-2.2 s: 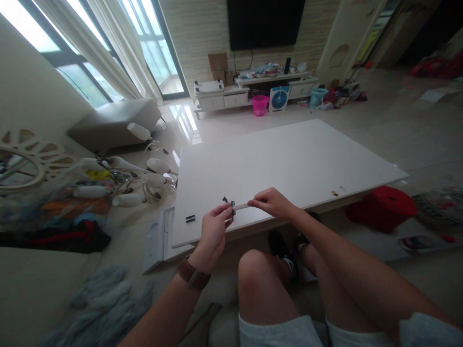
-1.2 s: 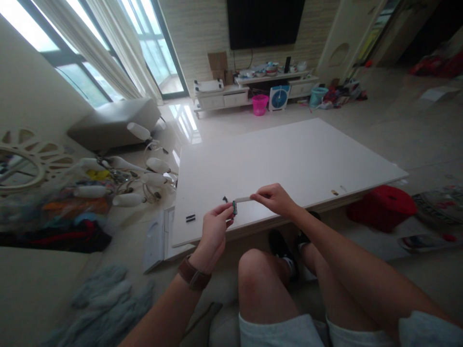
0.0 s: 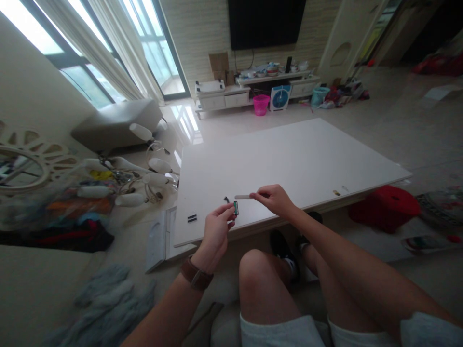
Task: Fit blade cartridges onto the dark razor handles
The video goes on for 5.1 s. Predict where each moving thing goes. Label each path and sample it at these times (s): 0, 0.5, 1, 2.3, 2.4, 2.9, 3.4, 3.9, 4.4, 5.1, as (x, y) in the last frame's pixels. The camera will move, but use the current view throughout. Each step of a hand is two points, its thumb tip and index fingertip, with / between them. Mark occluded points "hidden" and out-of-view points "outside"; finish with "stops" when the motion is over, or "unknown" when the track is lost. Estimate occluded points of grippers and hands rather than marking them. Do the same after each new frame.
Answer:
left hand: (238, 207)/(236, 205) (238, 207)/(235, 205) (237, 207)/(235, 205) (237, 207)/(235, 205) (238, 207)/(236, 205) (241, 209)/(239, 207) (243, 206)/(239, 205) (244, 206)/(240, 205) stops
right hand: (250, 194)/(261, 204) (250, 197)/(259, 205) (249, 197)/(260, 205) (250, 195)/(258, 203) (248, 197)/(253, 202) (239, 218)/(239, 206) (240, 217)/(241, 205) (240, 217)/(242, 205) (240, 217)/(242, 207) (239, 218)/(238, 205)

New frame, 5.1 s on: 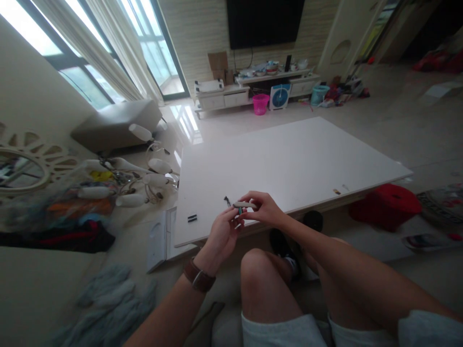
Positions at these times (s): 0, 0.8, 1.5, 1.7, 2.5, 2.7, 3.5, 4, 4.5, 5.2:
pale toothbrush with dark bristles: (247, 204) (247, 207) (243, 213) (246, 206) (241, 204) (243, 200) (250, 191) (247, 203) (253, 187) (249, 201)
left hand: (243, 208)/(242, 207) (245, 210)/(243, 210) (242, 210)/(239, 207) (242, 208)/(239, 207) (235, 204)/(233, 204) (233, 203)/(229, 201) (234, 208)/(233, 204) (234, 208)/(233, 204) (234, 208)/(232, 203) (233, 204)/(230, 202)
right hand: (239, 218)/(238, 205) (239, 218)/(239, 207) (238, 219)/(237, 207) (240, 209)/(239, 207) (239, 207)/(242, 213) (244, 201)/(246, 208) (250, 195)/(255, 200) (249, 200)/(256, 206) (253, 192)/(260, 198) (249, 203)/(256, 207)

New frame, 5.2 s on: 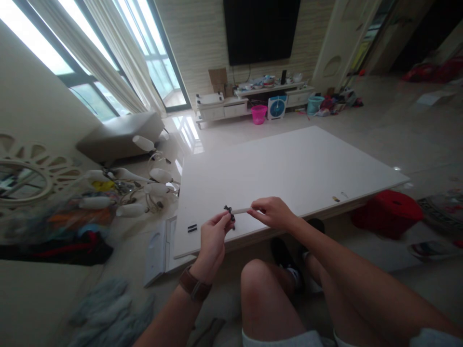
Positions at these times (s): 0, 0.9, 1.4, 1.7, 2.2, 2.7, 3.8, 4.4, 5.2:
pale toothbrush with dark bristles: (248, 210) (246, 220) (248, 213) (247, 213) (248, 211) (247, 212) (246, 216) stops

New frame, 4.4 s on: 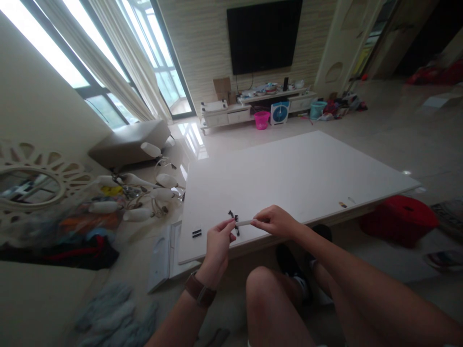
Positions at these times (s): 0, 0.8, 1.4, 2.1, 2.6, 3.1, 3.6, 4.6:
pale toothbrush with dark bristles: (251, 222) (251, 222) (251, 222) (252, 222) (251, 221) (252, 228) (253, 217) (258, 202)
right hand: (251, 223)/(259, 229) (251, 223)/(261, 230) (251, 223)/(260, 229) (253, 223)/(261, 230) (253, 222)/(260, 228) (253, 229)/(257, 232) (253, 217)/(257, 222) (256, 207)/(266, 216)

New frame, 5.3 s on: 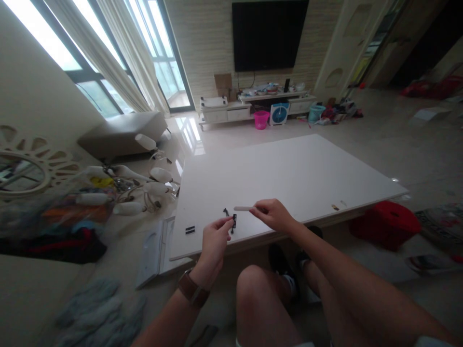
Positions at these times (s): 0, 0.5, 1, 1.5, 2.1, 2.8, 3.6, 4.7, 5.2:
pale toothbrush with dark bristles: (250, 208) (251, 207) (249, 208) (255, 200) (243, 212) stops
blade cartridge with green strip: (234, 223) (234, 223) (234, 223) (232, 223) (237, 221) (239, 215) (240, 216) (344, 192) (321, 192)
right hand: (249, 210)/(258, 218) (253, 208)/(256, 212) (250, 211)/(252, 215) (262, 206)/(260, 207) (248, 215)/(247, 214) (234, 211)/(233, 213) (243, 217)/(243, 213) (345, 190)/(346, 191) unknown

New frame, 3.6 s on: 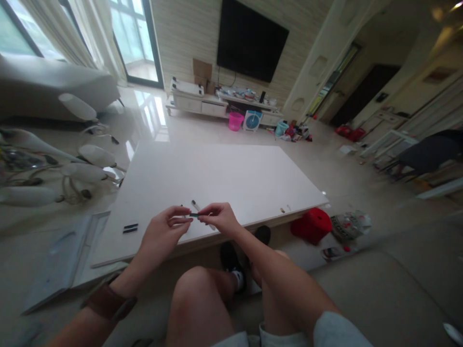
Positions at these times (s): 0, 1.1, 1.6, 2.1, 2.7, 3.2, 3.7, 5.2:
blade cartridge with green strip: (195, 215) (290, 199) (275, 198) (258, 196) (244, 198) stops
dark blade cartridge: (131, 226) (131, 226) (131, 226) (131, 226) (131, 226) (131, 226) (137, 228) (152, 201)
right hand: (198, 217)/(199, 212) (291, 197)/(292, 198) unknown

